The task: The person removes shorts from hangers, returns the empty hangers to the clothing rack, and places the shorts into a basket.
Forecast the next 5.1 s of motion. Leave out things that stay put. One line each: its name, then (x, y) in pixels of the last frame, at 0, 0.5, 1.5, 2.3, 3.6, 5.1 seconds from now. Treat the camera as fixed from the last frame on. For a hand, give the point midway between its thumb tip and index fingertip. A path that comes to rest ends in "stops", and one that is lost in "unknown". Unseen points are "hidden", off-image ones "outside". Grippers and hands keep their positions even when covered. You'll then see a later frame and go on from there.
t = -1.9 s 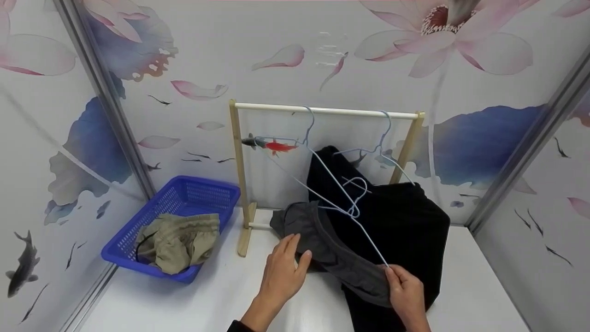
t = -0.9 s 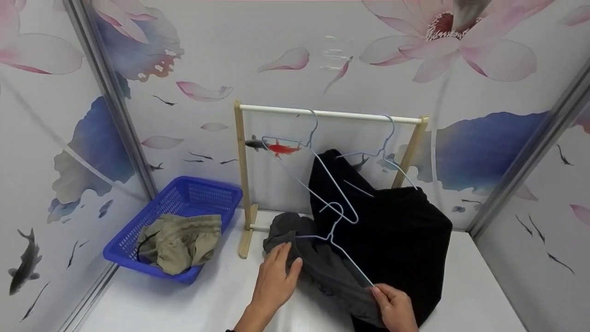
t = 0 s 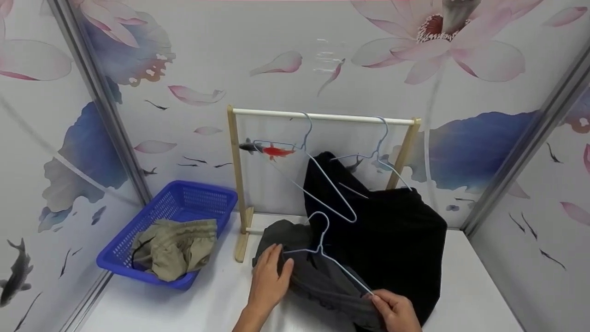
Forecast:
dark gray shorts: (318, 279) (318, 282) (315, 288) (312, 297) stops
light blue wire hanger: (315, 268) (315, 271) (316, 280) (318, 287) (315, 274) (319, 270)
left hand: (292, 250) (288, 250) (284, 260) (281, 271) (276, 259) (282, 257)

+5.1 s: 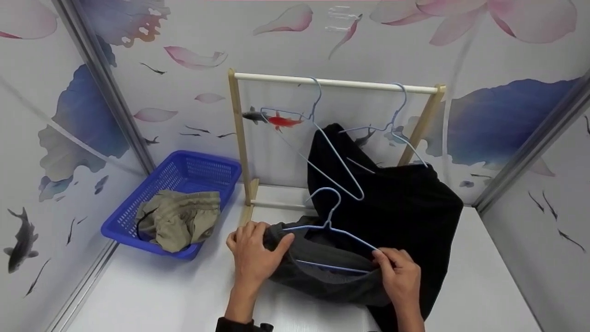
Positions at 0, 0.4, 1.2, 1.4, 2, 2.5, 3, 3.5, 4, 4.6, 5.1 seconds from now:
left hand: (287, 232) (284, 232) (270, 229) (270, 231) (269, 234) (264, 231) (266, 234) (263, 238) (253, 237) (247, 240) (251, 245)
right hand: (379, 253) (380, 254) (380, 257) (380, 256) (376, 258) (376, 260) (379, 264) (378, 263) (381, 265) stops

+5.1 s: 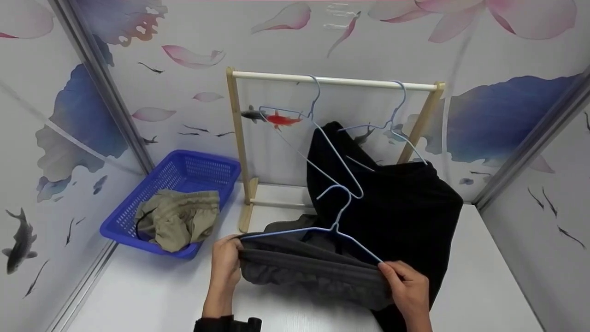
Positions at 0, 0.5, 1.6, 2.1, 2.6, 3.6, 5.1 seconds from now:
dark gray shorts: (313, 266) (314, 266) (313, 264) (313, 268) (313, 273) (312, 283) (316, 284)
light blue wire hanger: (325, 247) (327, 244) (325, 239) (331, 230) (326, 232) (320, 233) (301, 249)
left hand: (251, 244) (252, 244) (262, 243) (269, 245) (275, 237) (289, 227) (297, 234)
right hand: (384, 265) (384, 264) (377, 264) (376, 265) (372, 265) (367, 265) (366, 269)

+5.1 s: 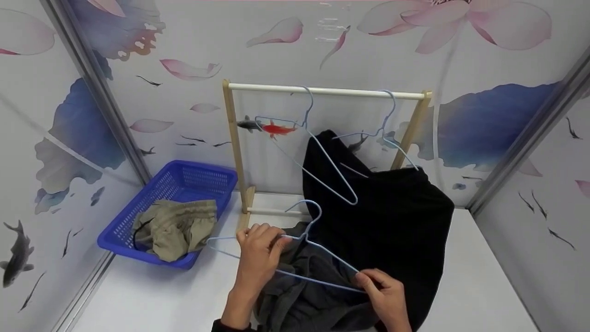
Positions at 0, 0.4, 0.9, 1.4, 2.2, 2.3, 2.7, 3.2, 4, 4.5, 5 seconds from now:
light blue wire hanger: (298, 255) (300, 257) (305, 257) (322, 245) (345, 218) (350, 212) (377, 194) (392, 180) (383, 170) (363, 157) (351, 147)
left hand: (293, 240) (296, 239) (301, 238) (296, 229) (287, 231) (287, 231) (287, 232) (287, 233) (287, 231) stops
right hand: (361, 274) (366, 274) (372, 278) (387, 275) (404, 257) (409, 253) (429, 244) (443, 235) (432, 215) (417, 199) (406, 187)

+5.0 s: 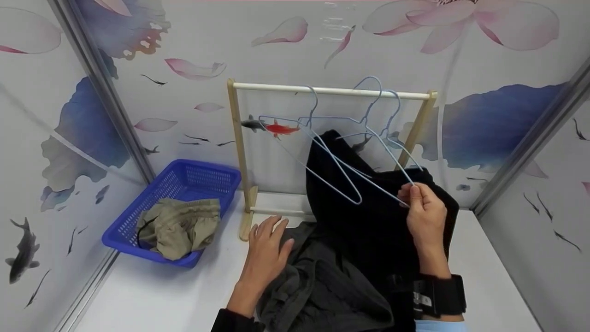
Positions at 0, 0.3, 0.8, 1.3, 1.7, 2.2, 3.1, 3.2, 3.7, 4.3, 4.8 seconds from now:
dark gray shorts: (319, 284) (319, 284) (319, 284) (319, 284) (319, 284) (319, 284) (314, 279) (314, 279) (311, 277) (304, 276) (301, 277)
light blue wire hanger: (355, 147) (348, 152) stops
left hand: (294, 229) (297, 232) (305, 240) (317, 251) (325, 263) (340, 285) (340, 300) (341, 299) (335, 283) (316, 281) (315, 279)
right hand: (410, 188) (404, 190) (395, 199) (387, 221) (377, 237) (373, 251) (363, 263) (362, 265) stops

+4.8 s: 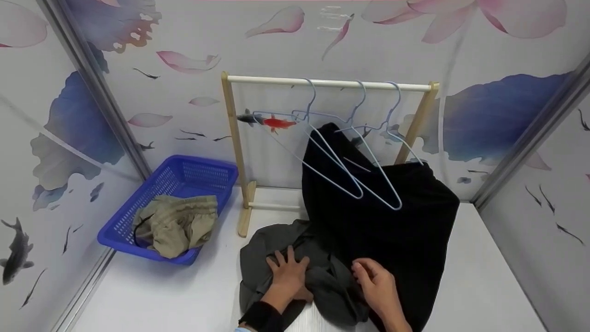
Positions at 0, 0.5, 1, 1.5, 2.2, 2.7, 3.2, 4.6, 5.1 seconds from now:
dark gray shorts: (301, 274) (298, 275) (294, 276) (288, 277) (283, 275) (277, 268) (269, 256) (236, 231) (218, 214)
left hand: (314, 275) (306, 271) (295, 261) (290, 260) (279, 251) (273, 239) (262, 226) (220, 194) (199, 176)
right hand: (357, 263) (357, 264) (347, 268) (340, 271) (338, 272) (337, 271) (334, 268) (318, 261) (316, 253)

